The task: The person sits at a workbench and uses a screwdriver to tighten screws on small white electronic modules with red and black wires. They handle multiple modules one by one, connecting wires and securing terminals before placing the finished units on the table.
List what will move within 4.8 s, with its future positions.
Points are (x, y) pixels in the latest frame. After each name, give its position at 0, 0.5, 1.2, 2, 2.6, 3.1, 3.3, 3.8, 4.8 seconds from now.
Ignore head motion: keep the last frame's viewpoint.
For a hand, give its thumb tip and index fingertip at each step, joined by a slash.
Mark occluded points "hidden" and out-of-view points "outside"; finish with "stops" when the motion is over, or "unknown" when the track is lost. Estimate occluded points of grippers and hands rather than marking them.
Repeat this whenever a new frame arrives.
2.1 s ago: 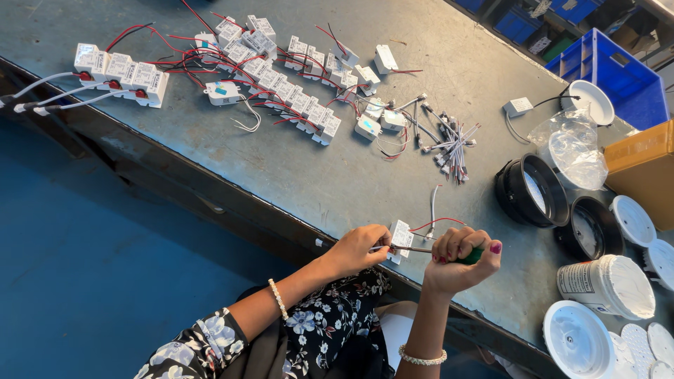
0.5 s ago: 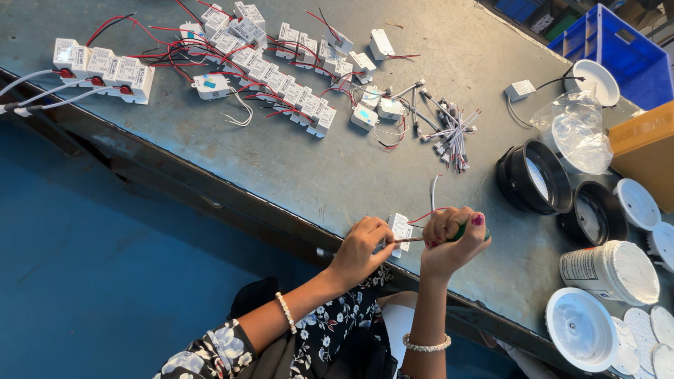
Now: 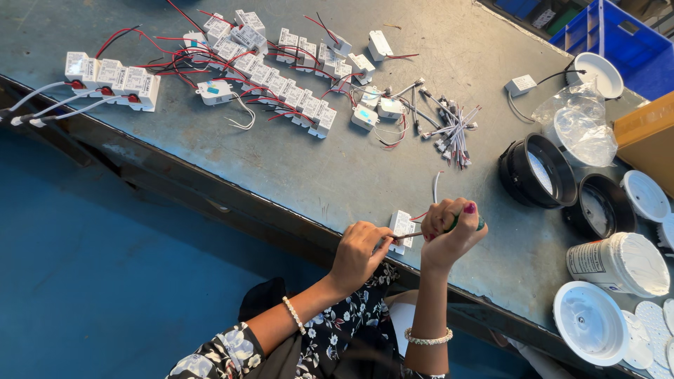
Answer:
green-handled screwdriver: (437, 230) (435, 227) (437, 223) (460, 219) (455, 220) (453, 222) (454, 223) (456, 221) (463, 229)
right hand: (474, 205)/(451, 228) (468, 201)/(448, 225) (461, 202)/(451, 193) (466, 196)/(446, 222) (469, 194)/(453, 222) (476, 196)/(456, 220) (477, 197)/(455, 222) (472, 194)/(456, 222) (486, 200)/(469, 229)

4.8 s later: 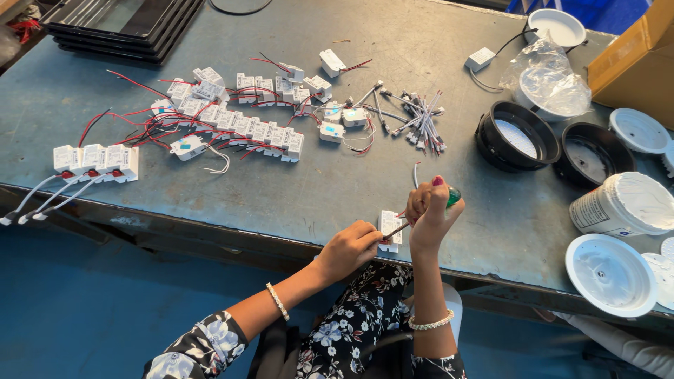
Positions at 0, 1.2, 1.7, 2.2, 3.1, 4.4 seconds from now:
green-handled screwdriver: (428, 212) (423, 244) (420, 236) (398, 248) (413, 261) (413, 260)
white module with wires: (391, 230) (251, 171) (154, 152) (141, 159) stops
white module with wires: (293, 146) (293, 146) (293, 146) (293, 146) (293, 146) (365, 211)
bunch of white wired modules: (270, 137) (270, 137) (270, 137) (270, 137) hidden (338, 232)
left hand: (377, 245)/(380, 236) (221, 191)/(226, 191) (124, 157)/(121, 153) (390, 226)/(378, 241) (330, 87)/(315, 54) (326, 244)/(378, 197)
right hand: (440, 180)/(434, 210) (407, 225)/(414, 252) (403, 219)/(412, 246) (404, 233)/(412, 260) (398, 229)/(406, 255) (398, 229)/(405, 254)

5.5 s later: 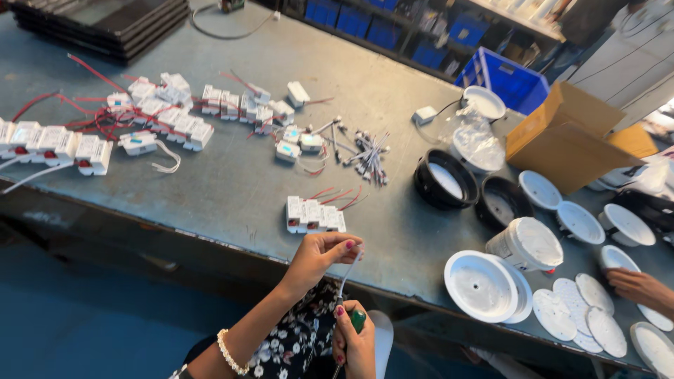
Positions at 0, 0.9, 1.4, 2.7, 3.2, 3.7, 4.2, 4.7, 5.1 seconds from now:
green-handled screwdriver: (351, 335) (398, 330) (395, 330) (386, 334) (372, 335) (384, 333) (385, 331) (396, 333) (389, 327)
short white connector cable: (347, 277) (349, 295) (348, 296) (339, 311) (339, 304) (334, 301) (333, 303) (331, 301) (324, 308)
left hand: (351, 244)/(360, 241) (366, 301)/(370, 298) (366, 295)/(369, 297) (357, 319)/(359, 315) (359, 304)/(357, 302) (357, 302)/(357, 299) (356, 308)/(355, 306) (358, 302)/(355, 301) (353, 308)/(350, 306)
right hand: (341, 308)/(338, 316) (380, 297)/(374, 294) (377, 301)/(374, 298) (373, 311)/(367, 308) (371, 302)/(366, 307) (374, 302)/(366, 300) (373, 306)/(368, 307) (379, 308)/(375, 300) (361, 312)/(362, 304)

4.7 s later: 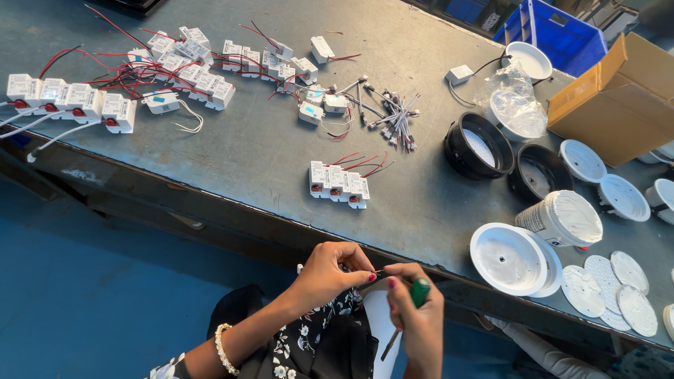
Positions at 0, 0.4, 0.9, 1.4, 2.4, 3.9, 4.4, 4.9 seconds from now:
green-handled screwdriver: (411, 307) (403, 301) (427, 301) (386, 293) (350, 265) (401, 225) (386, 220) (372, 217)
white module with wires: (360, 192) (360, 192) (360, 192) (360, 192) (360, 192) (356, 222) stops
short white connector cable: (345, 272) (338, 278) (325, 288) (335, 273) (316, 252) (309, 233) stops
left hand: (372, 276)/(369, 274) (368, 281)/(365, 279) (358, 279)/(354, 278) (358, 270)/(355, 267) (336, 228)/(343, 231) (341, 232)/(340, 228) stops
right hand: (394, 282)/(390, 274) (376, 285)/(377, 277) (411, 269)/(413, 266) (374, 265)/(369, 267) (350, 233)/(346, 238) (453, 220)/(420, 214) (432, 209)/(404, 210) (405, 200)/(384, 207)

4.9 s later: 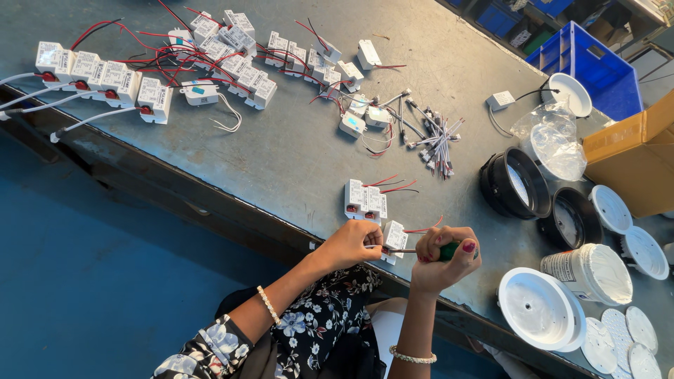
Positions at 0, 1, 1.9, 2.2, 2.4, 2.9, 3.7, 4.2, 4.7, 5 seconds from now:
green-handled screwdriver: (432, 252) (436, 248) (436, 247) (438, 247) (438, 248) (430, 243) (424, 240) (434, 232) stops
right hand: (474, 244)/(443, 242) (481, 239)/(449, 237) (485, 239)/(453, 237) (486, 241)/(452, 240) (488, 241)/(453, 241) (469, 228)/(442, 234) (458, 223)/(434, 233) (450, 214)/(429, 227) (457, 216)/(434, 227) (458, 216)/(436, 228)

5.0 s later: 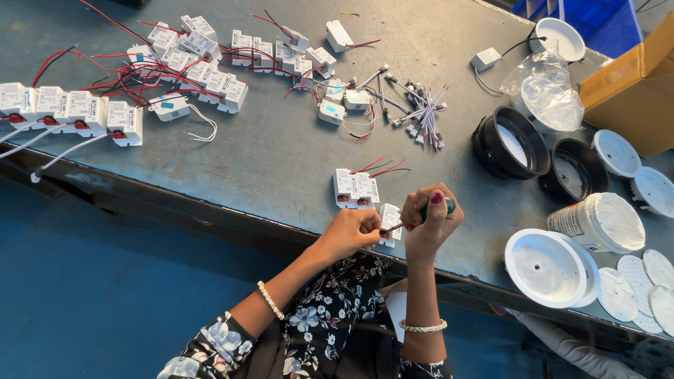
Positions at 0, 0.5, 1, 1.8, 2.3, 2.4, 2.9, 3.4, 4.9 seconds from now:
green-handled screwdriver: (420, 216) (423, 219) (426, 221) (427, 219) (431, 219) (429, 213) (410, 196) (398, 196) (401, 232)
short white connector cable: (350, 237) (356, 249) (357, 252) (340, 237) (341, 234) (334, 234) hidden hidden hidden
left hand: (377, 237)/(376, 235) (382, 237)/(378, 234) (383, 244)/(380, 236) (374, 229)/(369, 231) (372, 229)/(369, 231) (366, 231)/(362, 234) (355, 233)/(349, 232) (348, 231)/(340, 237) (350, 225)/(348, 225)
right hand: (439, 193)/(420, 208) (438, 196)/(421, 212) (438, 199)/(421, 214) (447, 198)/(425, 211) (454, 201)/(429, 211) (440, 199)/(425, 198) (403, 186)/(390, 191) (387, 188)/(377, 200) (396, 224)/(396, 227)

